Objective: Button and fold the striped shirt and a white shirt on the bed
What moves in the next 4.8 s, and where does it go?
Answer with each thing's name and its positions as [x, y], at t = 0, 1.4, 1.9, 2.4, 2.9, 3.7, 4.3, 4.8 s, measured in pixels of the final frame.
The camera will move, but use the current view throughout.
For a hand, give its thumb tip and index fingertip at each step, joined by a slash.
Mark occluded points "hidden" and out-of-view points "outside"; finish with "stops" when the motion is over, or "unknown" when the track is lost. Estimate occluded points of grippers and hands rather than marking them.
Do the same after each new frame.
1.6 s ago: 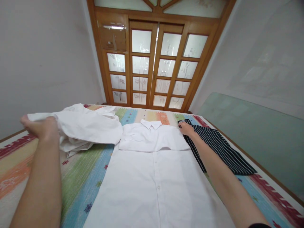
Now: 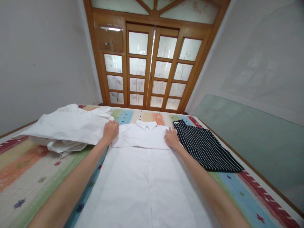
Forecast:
left hand: [118, 126]/[117, 126] [31, 119]/[25, 114] [45, 101]/[31, 91] [149, 134]/[159, 124] [158, 149]/[165, 133] [129, 131]/[130, 133] [124, 128]/[125, 127] [132, 139]/[131, 136]
right hand: [165, 135]/[166, 130] [113, 148]/[115, 140] [112, 148]/[115, 138] [153, 122]/[145, 122] [160, 128]/[160, 130] [156, 136]/[155, 135] [176, 140]/[176, 136] [164, 139]/[163, 135]

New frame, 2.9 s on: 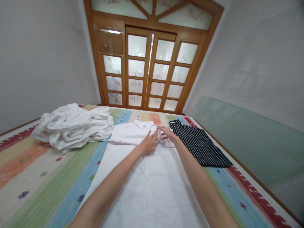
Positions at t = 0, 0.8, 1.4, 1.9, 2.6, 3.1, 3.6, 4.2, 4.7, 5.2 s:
white button-up shirt: [145, 172] [145, 170] [146, 171] [144, 171] [144, 171] [145, 173] [145, 173] [144, 173] [143, 179] [143, 180]
left hand: [154, 146]/[161, 131] [127, 130]/[128, 131] [122, 127]/[123, 126] [130, 137]/[129, 134] [129, 142]/[127, 135] [127, 148]/[126, 140] [109, 160]/[106, 149] [109, 160]/[109, 155] [95, 179]/[96, 171] unknown
right hand: [157, 126]/[157, 129] [153, 134]/[152, 134] [171, 138]/[172, 135] [160, 137]/[159, 134] [159, 141]/[161, 135] [161, 145]/[164, 138] [173, 165]/[174, 155] [181, 162]/[179, 155] [194, 179]/[190, 175] [195, 189]/[189, 176]

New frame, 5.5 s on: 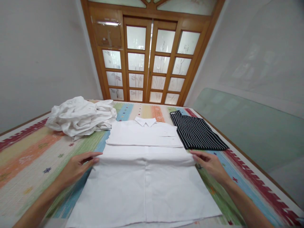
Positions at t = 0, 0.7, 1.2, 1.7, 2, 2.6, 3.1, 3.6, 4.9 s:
white button-up shirt: [146, 162] [146, 157] [146, 158] [146, 159] [146, 160] [145, 153] [146, 145] stops
left hand: [100, 160]/[102, 155] [103, 149]/[102, 152] [107, 149]/[99, 157] [108, 151]/[102, 157] [104, 154]/[96, 158] [104, 143]/[103, 142] [108, 143]/[107, 134] [108, 132]/[111, 128] [113, 128]/[110, 131]
right hand: [193, 157]/[189, 153] [191, 147]/[191, 149] [183, 150]/[184, 151] [183, 152]/[183, 152] [185, 156]/[186, 153] [189, 147]/[186, 145] [184, 149]/[179, 141] [182, 135]/[176, 130] [176, 134]/[177, 131]

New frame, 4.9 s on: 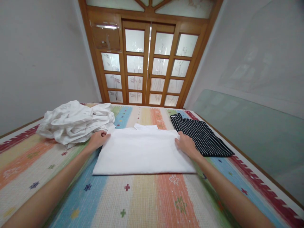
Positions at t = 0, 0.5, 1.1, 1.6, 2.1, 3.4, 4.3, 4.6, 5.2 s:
white button-up shirt: [144, 150] [145, 149] [144, 148] [144, 148] [144, 148] [145, 153] [149, 159] [147, 155] [141, 149]
left hand: [110, 134]/[107, 137] [111, 127]/[109, 128] [113, 130]/[114, 128] [142, 143]/[141, 137] [125, 140]/[123, 134] [137, 156]/[137, 146] [139, 181]/[145, 178] [119, 152]/[125, 152] [125, 140]/[124, 132]
right hand: [177, 139]/[179, 135] [177, 131]/[175, 128] [173, 132]/[171, 132] [150, 140]/[151, 134] [162, 140]/[166, 134] [155, 157]/[154, 146] [150, 137]/[151, 129] [157, 137]/[158, 128] [158, 138]/[157, 133]

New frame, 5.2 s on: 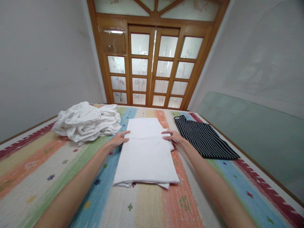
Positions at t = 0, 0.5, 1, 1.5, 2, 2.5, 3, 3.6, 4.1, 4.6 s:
white button-up shirt: [146, 149] [146, 150] [146, 149] [151, 145] [147, 154] [147, 155] [148, 156] [147, 153] [151, 152] [152, 152]
left hand: [131, 139]/[130, 132] [131, 132]/[129, 131] [129, 129]/[127, 128] [126, 122]/[122, 125] unknown
right hand: [163, 139]/[162, 134] [165, 136]/[164, 131] [167, 131]/[169, 128] [182, 126]/[184, 126] [167, 138]/[169, 136] [161, 138]/[159, 135] [164, 144]/[163, 137] [150, 177]/[143, 166] [177, 150]/[175, 149] unknown

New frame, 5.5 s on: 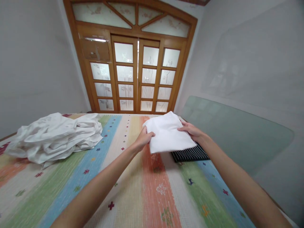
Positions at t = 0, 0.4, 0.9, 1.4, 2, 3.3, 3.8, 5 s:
white button-up shirt: [167, 132] [187, 135] [187, 141] stops
left hand: [154, 135]/[152, 127] [177, 139]/[172, 133] [180, 151]/[178, 141] [178, 149]/[177, 142] [178, 149]/[174, 143] [182, 154]/[178, 145] [182, 154]/[180, 146] [180, 152]/[181, 152]
right hand: [177, 130]/[174, 124] [196, 136]/[196, 132] [194, 137]/[196, 133] [191, 135]/[192, 129] [169, 132]/[169, 131] [185, 135]/[188, 132] [161, 133]/[161, 129] [172, 139]/[169, 134]

